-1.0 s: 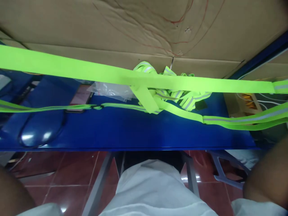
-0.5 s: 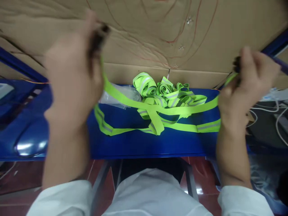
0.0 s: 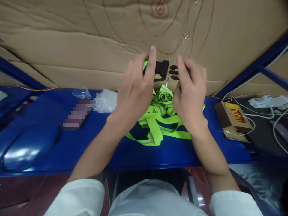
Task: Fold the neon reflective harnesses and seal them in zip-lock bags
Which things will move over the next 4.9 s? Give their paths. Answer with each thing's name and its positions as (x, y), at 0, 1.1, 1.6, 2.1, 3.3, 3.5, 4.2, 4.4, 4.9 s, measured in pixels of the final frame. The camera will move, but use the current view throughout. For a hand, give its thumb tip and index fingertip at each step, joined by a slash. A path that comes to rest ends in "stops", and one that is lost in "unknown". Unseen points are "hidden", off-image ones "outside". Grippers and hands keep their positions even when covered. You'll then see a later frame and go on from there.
neon reflective harness: (153, 123) (162, 107) (160, 111) (155, 110) (163, 109) (162, 111) (155, 120) (157, 119) (158, 114)
left hand: (156, 78)/(158, 48) (170, 85)/(161, 65) (170, 90)/(168, 85) (172, 95)/(170, 88) (174, 116)/(178, 104) (177, 116)/(181, 105) (170, 115)/(173, 112) (173, 112)/(176, 111) (175, 112)/(174, 120)
right hand: (183, 84)/(174, 59) (180, 72)/(170, 80) (179, 75)/(171, 82) (174, 75)/(168, 80) (174, 82)/(176, 86) (171, 82)/(177, 82) (157, 106)/(157, 88) (158, 102)/(164, 102) (168, 83)/(166, 88)

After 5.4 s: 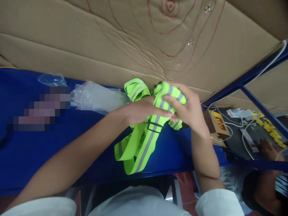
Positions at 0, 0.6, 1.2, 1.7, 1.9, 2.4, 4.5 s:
neon reflective harness: (158, 117) (159, 115) (169, 118) (162, 115) (159, 113) (166, 112) (194, 93)
left hand: (175, 119)/(178, 118) (172, 127)/(177, 128) (175, 137)/(180, 131) (171, 126)/(175, 126) (169, 125)/(171, 125) (171, 126)/(176, 126) (172, 104)/(171, 93)
right hand: (166, 96)/(167, 87) (166, 101)/(163, 92) (180, 89)/(174, 94) (165, 107)/(162, 89) (156, 113)/(159, 87) (180, 92)/(168, 100) unknown

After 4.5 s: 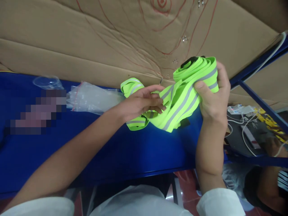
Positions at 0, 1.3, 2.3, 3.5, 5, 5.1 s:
neon reflective harness: (189, 90) (164, 102) (176, 84) (159, 96) (157, 125) (157, 126)
clear zip-lock bag: hidden hidden hidden (98, 100) (138, 98) (139, 97)
left hand: (166, 102)/(166, 91) (168, 116)/(167, 81) (167, 88)/(161, 71) (92, 103)/(88, 99) (139, 127)/(156, 121) (139, 127)/(155, 122)

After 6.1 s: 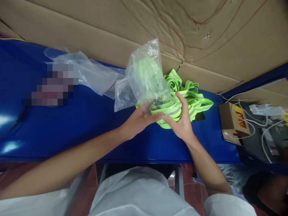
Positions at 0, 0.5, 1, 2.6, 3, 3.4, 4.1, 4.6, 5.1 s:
neon reflective harness: (166, 109) (163, 109) (155, 101) (156, 118) (159, 140) (155, 134) (151, 134) (151, 138) (150, 147)
clear zip-lock bag: (148, 73) (144, 74) (124, 70) (164, 126) (159, 131) (156, 128) (152, 129) (152, 134) (151, 142)
left hand: (165, 114)/(163, 99) (168, 120)/(167, 102) (160, 108)/(158, 95) (154, 116)/(171, 175) unknown
right hand: (161, 117)/(175, 95) (160, 117)/(174, 95) (163, 115)/(166, 109) (173, 135)/(183, 104) (166, 123)/(171, 116) (175, 111)/(172, 116) (170, 112)/(173, 116) (167, 114)/(168, 117) (160, 123)/(161, 123)

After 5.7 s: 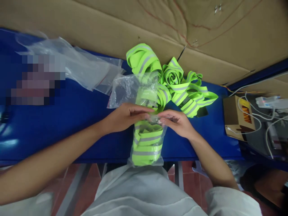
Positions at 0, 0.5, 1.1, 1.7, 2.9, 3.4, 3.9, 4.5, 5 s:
neon reflective harness: (148, 144) (146, 149) (81, 87) (118, 65) stops
clear zip-lock bag: (148, 139) (146, 143) (83, 70) (120, 61) stops
crumpled clear zip-lock bag: (79, 65) (79, 65) (74, 52) (66, 33) (157, 54) (99, 65) (114, 71) stops
neon reflective harness: (154, 98) (154, 98) (154, 98) (154, 98) (153, 105) (147, 122) (155, 118) (163, 130) (151, 137)
left hand: (151, 117)/(155, 113) (138, 125)/(150, 106) unknown
right hand: (160, 121)/(157, 119) (164, 125)/(157, 121) (163, 124)/(154, 121) (159, 124)/(152, 123) (167, 64)/(163, 52) (139, 81)/(133, 72) (165, 125)/(166, 100) (187, 135)/(180, 131) (183, 114)/(180, 107)

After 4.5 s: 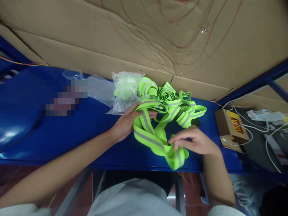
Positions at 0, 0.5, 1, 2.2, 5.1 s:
neon reflective harness: (158, 135) (147, 140) (152, 141) (147, 155) hidden
left hand: (146, 113)/(149, 107) (142, 117)/(147, 117) (150, 126)/(158, 122) (152, 127)/(153, 121) unknown
right hand: (177, 138)/(171, 135) (173, 122)/(172, 117) (174, 121)/(169, 118) (161, 132)/(157, 118) unknown

